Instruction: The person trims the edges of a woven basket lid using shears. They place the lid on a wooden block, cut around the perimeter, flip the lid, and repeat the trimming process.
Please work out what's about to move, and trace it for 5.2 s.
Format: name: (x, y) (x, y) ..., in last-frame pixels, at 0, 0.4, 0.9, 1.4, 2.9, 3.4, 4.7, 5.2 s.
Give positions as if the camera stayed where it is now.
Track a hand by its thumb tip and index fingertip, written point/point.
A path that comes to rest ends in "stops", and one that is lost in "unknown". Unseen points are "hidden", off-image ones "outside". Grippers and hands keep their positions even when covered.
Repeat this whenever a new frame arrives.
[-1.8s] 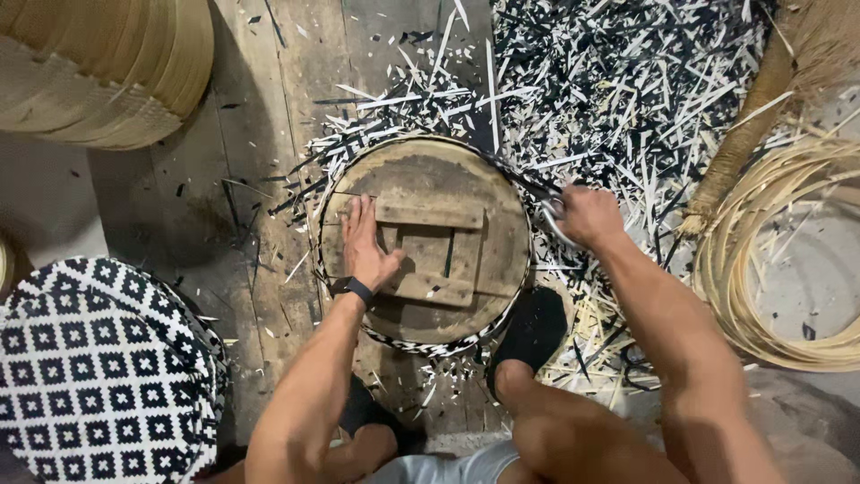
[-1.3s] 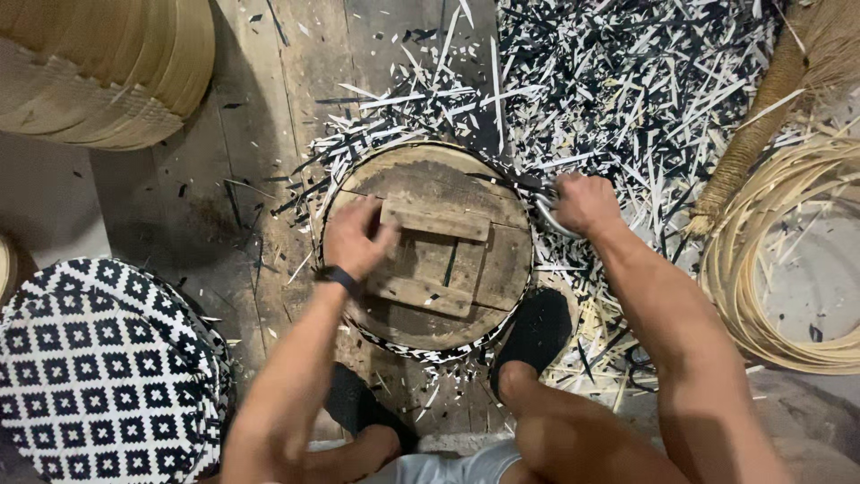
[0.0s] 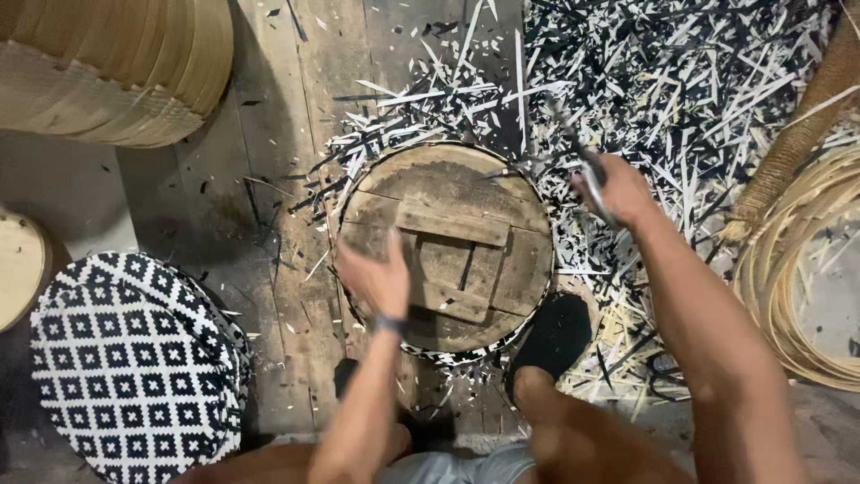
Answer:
gray-handled shears: (589, 175) (590, 218) (562, 213) (573, 226) (559, 200) (573, 246) (573, 251) (580, 219)
left hand: (392, 229)/(335, 233) (430, 279)/(361, 262) (422, 277)/(359, 265) (405, 272)/(356, 232) (408, 258)/(380, 207) (421, 238)/(370, 206) (415, 248)/(365, 220) (417, 245)/(364, 216)
right hand: (568, 180)/(587, 169) (581, 220)/(608, 190) (571, 221)/(587, 202) (592, 231)/(596, 238) (566, 211)/(578, 194) (577, 248)/(596, 252) (572, 256)/(593, 249) (587, 220)/(599, 222)

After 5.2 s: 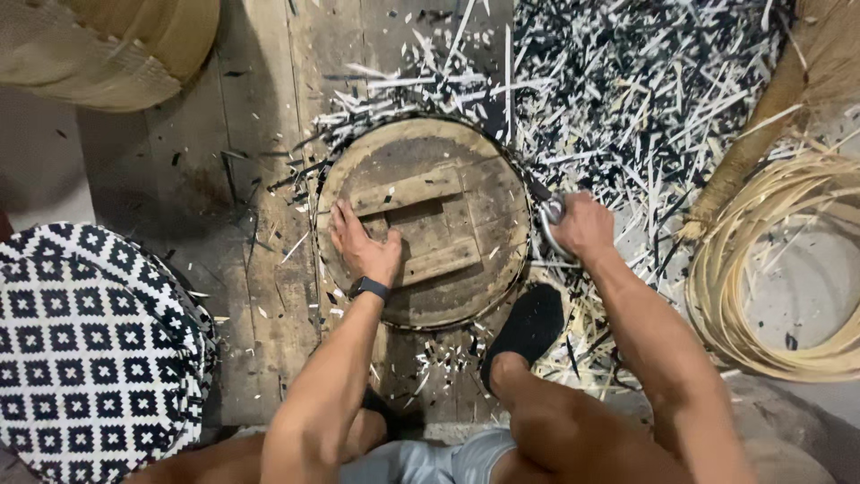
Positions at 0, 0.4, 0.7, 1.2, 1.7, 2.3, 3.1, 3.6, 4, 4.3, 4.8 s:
gray-handled shears: (547, 211) (553, 239) (558, 219) (552, 212) (549, 216) (559, 227) (539, 190) (537, 216) (531, 193) (548, 221) (546, 204)
left hand: (391, 230)/(339, 197) (395, 219)/(361, 172) (397, 221)/(365, 173) (395, 218)/(368, 164) (420, 245)/(349, 251) (408, 245)/(341, 221) (410, 246)/(346, 217) (396, 236)/(353, 190) (398, 237)/(353, 189) (393, 237)/(363, 178) (398, 229)/(369, 174)
right hand: (554, 213)/(564, 215) (549, 242)/(568, 243) (570, 229)/(576, 235) (562, 217)/(570, 221) (558, 224)/(570, 219) (568, 230)/(574, 232) (550, 197)/(564, 188) (545, 219)/(559, 207) (540, 205)/(560, 195) (558, 226)/(565, 224) (552, 211)/(559, 216)

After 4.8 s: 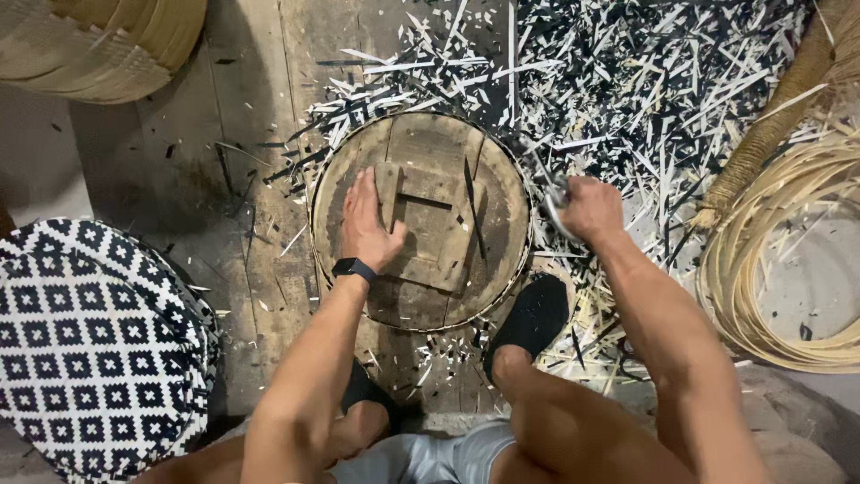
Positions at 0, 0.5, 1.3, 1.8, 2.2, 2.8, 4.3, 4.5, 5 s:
round wooden mold block: (421, 219) (429, 225) (429, 225) (429, 225) (429, 225) (429, 225) (434, 184) (432, 188) (442, 175)
patterned woven lid with bamboo rim: (421, 219) (422, 217) (433, 228) (439, 228) (434, 229) (427, 222) (435, 184) (433, 189) (442, 174)
gray-handled shears: (552, 192) (592, 193) (606, 206) stops
left hand: (399, 222)/(367, 167) (501, 138)/(488, 131) (491, 165)/(471, 143) (479, 148)/(465, 143) (456, 144)/(445, 126) (328, 164)/(318, 168) (409, 298)/(403, 295) (411, 296)/(408, 299) (343, 245)/(349, 252)
right hand: (559, 198)/(566, 203) (580, 224)/(609, 205) (516, 230)/(522, 231) (518, 231)/(527, 224) (511, 192)/(516, 197) (531, 199)/(536, 207) (526, 251)/(524, 247) (520, 248)/(523, 248) (462, 213)/(475, 185)

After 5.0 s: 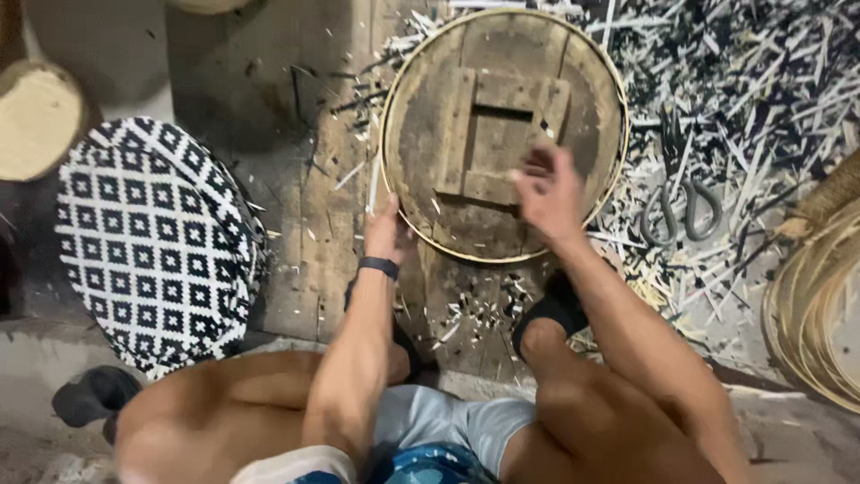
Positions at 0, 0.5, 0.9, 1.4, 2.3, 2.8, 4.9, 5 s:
round wooden mold block: (504, 136) (477, 83) (532, 119) (615, 249) hidden hidden (502, 143) (502, 143)
patterned woven lid with bamboo rim: (504, 136) (451, 42) (522, 62) (371, 41) (505, 152) (505, 145) outside outside
left hand: (392, 193)/(397, 202) (349, 161)/(330, 140) (388, 145)/(382, 100) (203, 59)/(236, 63) (353, 115)/(368, 122) (601, 262)/(585, 196) outside outside
right hand: (517, 176)/(537, 148) (481, 125)/(494, 96) (541, 153)/(533, 133) (655, 222)/(610, 194) (664, 145)/(672, 142) (662, 189)/(663, 189) (564, 260)/(566, 253) (562, 261)/(564, 253)

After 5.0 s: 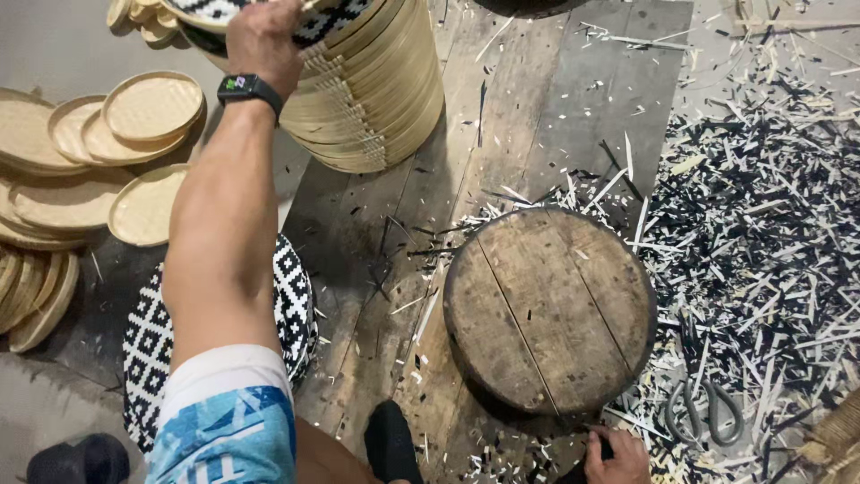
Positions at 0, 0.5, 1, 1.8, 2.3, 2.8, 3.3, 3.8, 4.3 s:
patterned woven lid with bamboo rim: (275, 11) (259, 8) (257, 9) (253, 45) hidden hidden hidden hidden hidden
round black-and-white woven mat: (208, 350) (208, 350) (208, 350) (208, 350) (208, 350) (218, 343) (208, 338) (141, 331) (2, 319)
left hand: (273, 30)/(293, 16) (289, 54)/(298, 25) (279, 53)/(295, 27) (319, 222)/(304, 171) (295, 365)/(273, 352) (305, 348)/(260, 345) (295, 335)/(285, 332) (171, 326)/(174, 318) outside
right hand: (592, 435)/(594, 427) (598, 430)/(599, 421) (604, 429)/(606, 421) (609, 426)/(612, 419) stops

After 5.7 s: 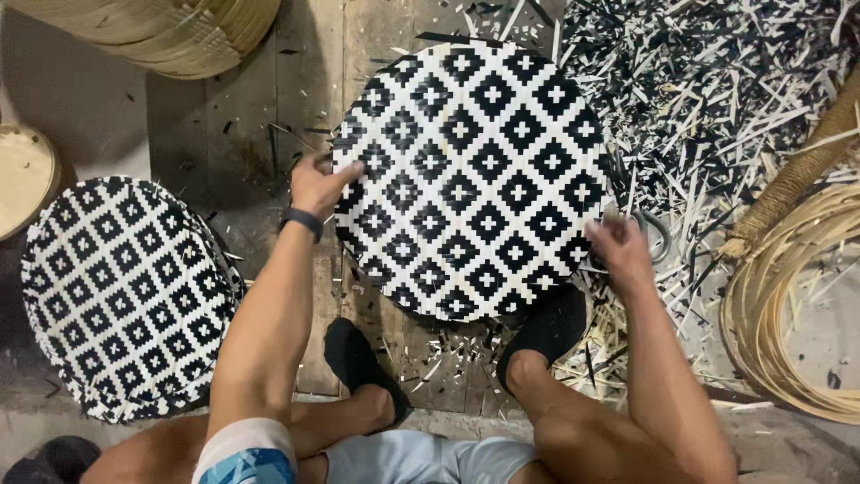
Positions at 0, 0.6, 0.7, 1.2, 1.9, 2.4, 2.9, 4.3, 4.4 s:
round black-and-white woven mat: (468, 181) (468, 176) (471, 172) (471, 163) (460, 164) (457, 162) (470, 162) (449, 174) (449, 174)
left hand: (357, 169)/(327, 157) (353, 183)/(334, 175) (353, 191)/(297, 188) (448, 281)/(435, 284) (330, 181)/(314, 176) (337, 179)/(337, 172) (394, 271)/(364, 284) (494, 356)/(489, 342) (492, 357)/(487, 343)
right hand: (589, 227)/(605, 219) (583, 188)/(590, 186) (585, 190)/(597, 185) (693, 220)/(691, 220) (566, 181)/(584, 174) (566, 185)/(575, 181) (573, 188)/(584, 185) (759, 343)/(770, 345) (720, 341)/(743, 341)

